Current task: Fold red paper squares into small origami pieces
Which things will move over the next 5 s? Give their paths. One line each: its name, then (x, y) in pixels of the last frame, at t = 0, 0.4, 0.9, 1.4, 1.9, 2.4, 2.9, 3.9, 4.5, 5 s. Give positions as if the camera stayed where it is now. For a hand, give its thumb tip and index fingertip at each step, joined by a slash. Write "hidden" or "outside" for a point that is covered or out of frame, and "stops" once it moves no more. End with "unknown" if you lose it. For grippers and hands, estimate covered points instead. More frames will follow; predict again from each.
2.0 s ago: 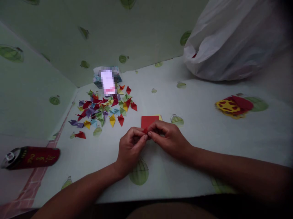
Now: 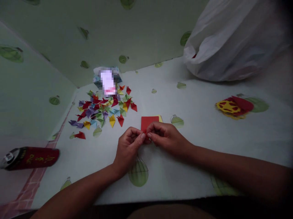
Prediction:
left hand: (146, 134)/(143, 136) (146, 134)/(143, 138) (146, 136)/(144, 139) (147, 137)/(145, 139) (145, 134)/(142, 135) (144, 134)/(143, 134) (146, 136)/(145, 137) (144, 133)/(143, 134) (146, 135)/(144, 134) (145, 133)/(141, 129)

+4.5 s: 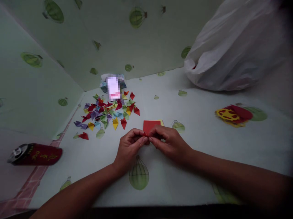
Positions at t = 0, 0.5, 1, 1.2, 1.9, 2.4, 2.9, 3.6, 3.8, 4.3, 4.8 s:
right hand: (150, 138)/(152, 143) (150, 136)/(152, 141) (150, 133)/(153, 139) (150, 133)/(153, 139) (148, 135)/(150, 137) (149, 137)/(149, 138) (149, 137)/(149, 141) (150, 136)/(150, 140) (151, 135)/(150, 140) (150, 134)/(151, 135) (150, 136)/(151, 137)

